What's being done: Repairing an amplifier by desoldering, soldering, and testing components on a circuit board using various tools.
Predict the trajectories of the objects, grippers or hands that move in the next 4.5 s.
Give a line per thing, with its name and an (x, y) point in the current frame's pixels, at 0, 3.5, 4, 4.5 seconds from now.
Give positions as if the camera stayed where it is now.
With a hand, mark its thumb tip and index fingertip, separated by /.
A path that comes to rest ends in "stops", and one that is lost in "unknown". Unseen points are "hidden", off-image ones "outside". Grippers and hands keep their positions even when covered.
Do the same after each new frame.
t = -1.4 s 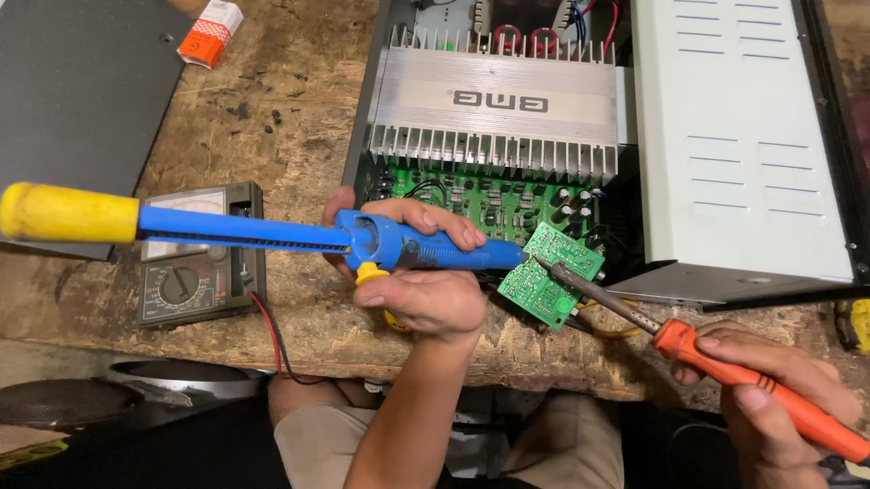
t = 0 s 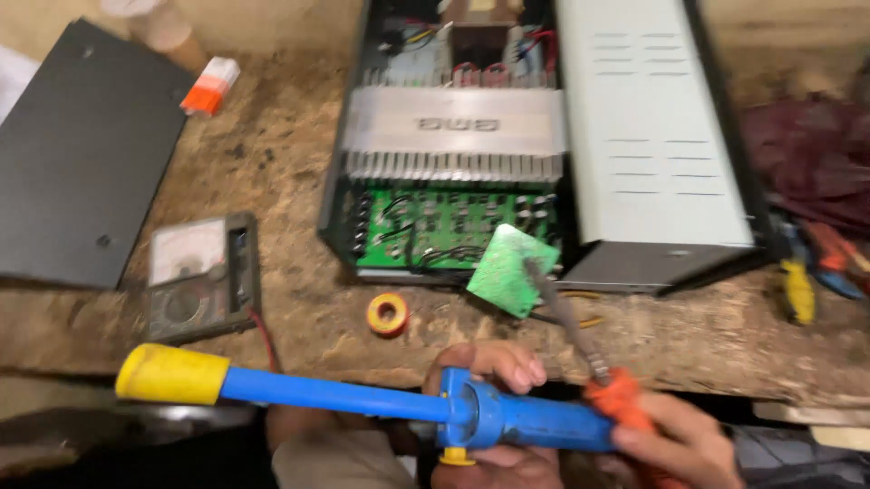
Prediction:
orange-handled soldering iron: (612, 391) hidden (643, 315) (629, 304)
red and yellow solder spool: (387, 314) (430, 256) (442, 260) (443, 261)
left hand: (456, 474)/(468, 357) (442, 262)/(412, 243) (446, 265)/(421, 246) (447, 264)/(422, 245)

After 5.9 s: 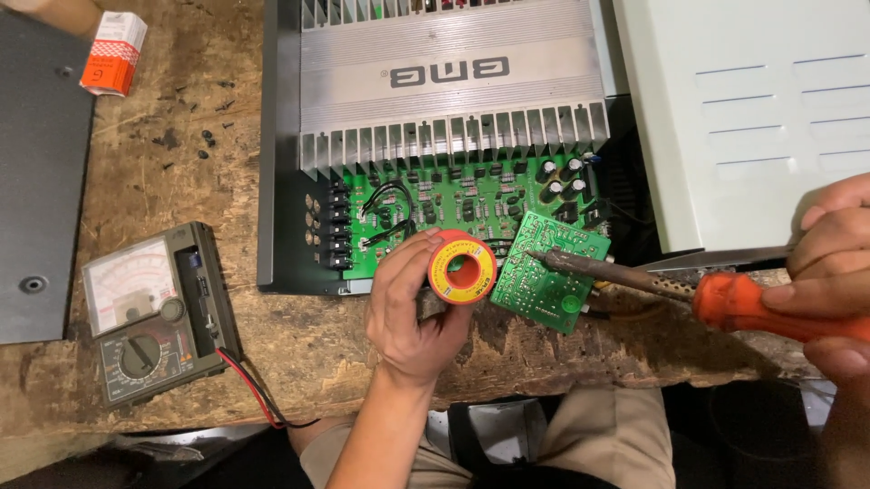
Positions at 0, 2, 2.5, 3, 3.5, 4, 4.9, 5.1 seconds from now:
orange-handled soldering iron: (714, 299) outside outside outside outside outside hidden hidden
red and yellow solder spool: (462, 269) hidden hidden (362, 325) (366, 331) stops
red and black utility knife: hidden outside outside outside outside outside (614, 73) (601, 113)
right hand: (823, 350)/(768, 299) outside outside outside outside outside (494, 261)/(508, 249) (511, 283)/(504, 263)

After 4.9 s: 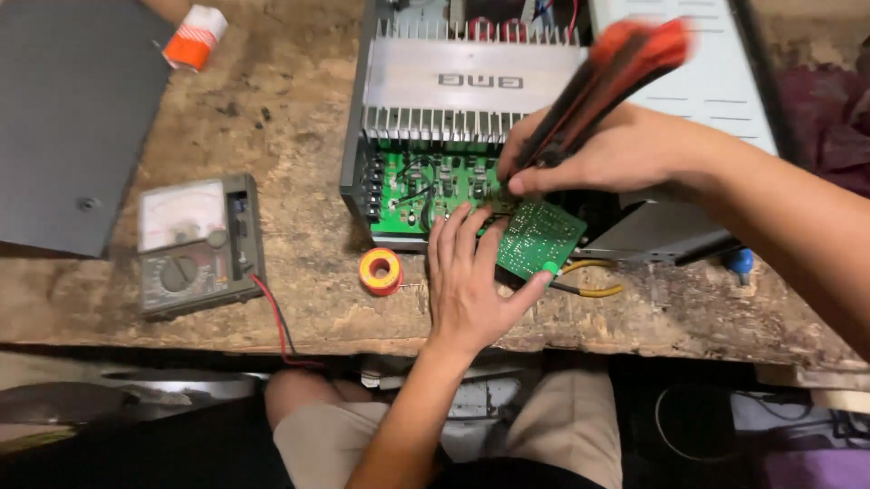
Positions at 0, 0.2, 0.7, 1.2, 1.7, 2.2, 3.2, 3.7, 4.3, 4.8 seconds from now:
red and black utility knife: (591, 98) (580, 128) (538, 129) (565, 158) (553, 161) (539, 158) (514, 144) (510, 141) (505, 135) (502, 145)
right hand: (502, 185)/(511, 184) (510, 210)/(505, 200) (510, 166)/(493, 157) (498, 217)/(491, 214) (499, 216)/(511, 222) (496, 213)/(525, 210) (491, 186)/(570, 183) (487, 190)/(555, 178) (487, 183)/(565, 174) (488, 194)/(531, 176)

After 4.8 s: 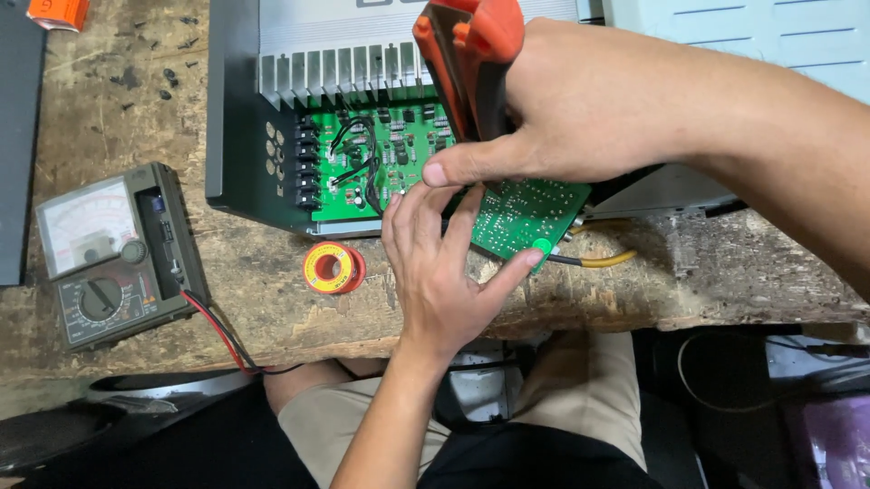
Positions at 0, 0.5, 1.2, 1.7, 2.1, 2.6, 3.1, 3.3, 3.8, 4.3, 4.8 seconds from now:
red and black utility knife: (469, 82) (478, 96) (467, 94) (472, 86) (469, 84) (474, 91) (482, 112) (487, 110) (479, 107) (475, 105) (475, 97)
right hand: (429, 173)/(490, 138) (431, 189)/(468, 131) (432, 185)/(505, 154) (430, 178)/(489, 143) (429, 172)/(515, 144) (433, 180)/(496, 141) (444, 202)/(507, 175) (445, 200)/(496, 172) (443, 199)/(508, 179) (437, 196)/(504, 165) (435, 191)/(499, 144)

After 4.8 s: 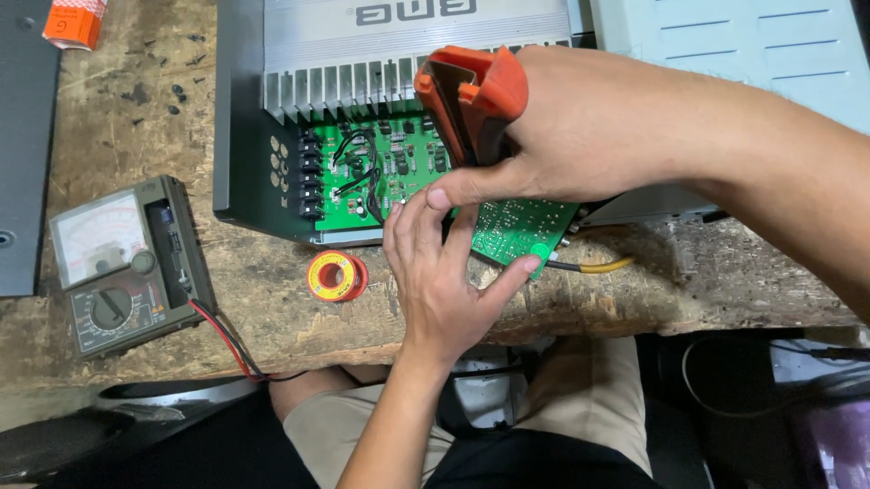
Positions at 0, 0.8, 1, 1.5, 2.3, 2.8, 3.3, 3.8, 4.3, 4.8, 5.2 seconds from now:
red and black utility knife: (469, 111) (463, 101) (458, 101) (518, 183) (597, 292) (591, 289) (595, 287) stops
small green circuit board: (521, 228) (524, 227) (527, 227) (524, 215) (525, 207) stops
left hand: (534, 257)/(474, 197) (537, 257)/(477, 198) (536, 258)/(475, 198) (535, 256)/(478, 191) (529, 248)/(484, 186) stops
right hand: (432, 201)/(494, 155) (430, 187)/(506, 162) (432, 190)/(570, 151) (561, 159)/(552, 138) (551, 305)/(559, 232) (539, 291)/(549, 231) (541, 297)/(545, 235) (551, 302)/(551, 236) (549, 297)/(551, 234) (553, 294)/(553, 234) (557, 298)/(558, 235)

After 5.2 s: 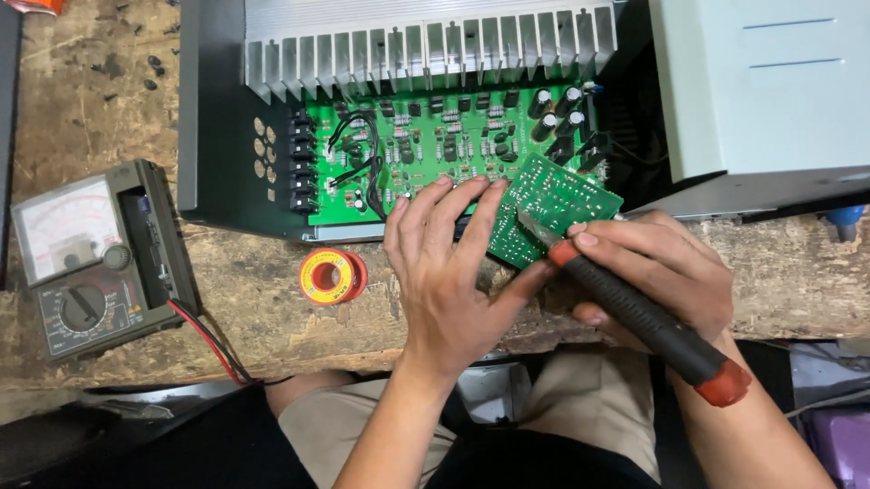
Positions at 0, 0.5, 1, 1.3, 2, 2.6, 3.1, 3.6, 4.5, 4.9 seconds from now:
red and black utility knife: (631, 306) (624, 309) (621, 313) (623, 319) (623, 311) (629, 315) (628, 317) (612, 313) (612, 329) (629, 320)
right hand: (579, 316)/(581, 243) (571, 316)/(572, 245) (565, 319)/(574, 249) (568, 321)/(573, 253) (566, 319)/(573, 247) (577, 329)/(577, 248) (566, 318)/(574, 252) (549, 317)/(562, 250) (553, 329)/(557, 268) (569, 323)/(578, 257)

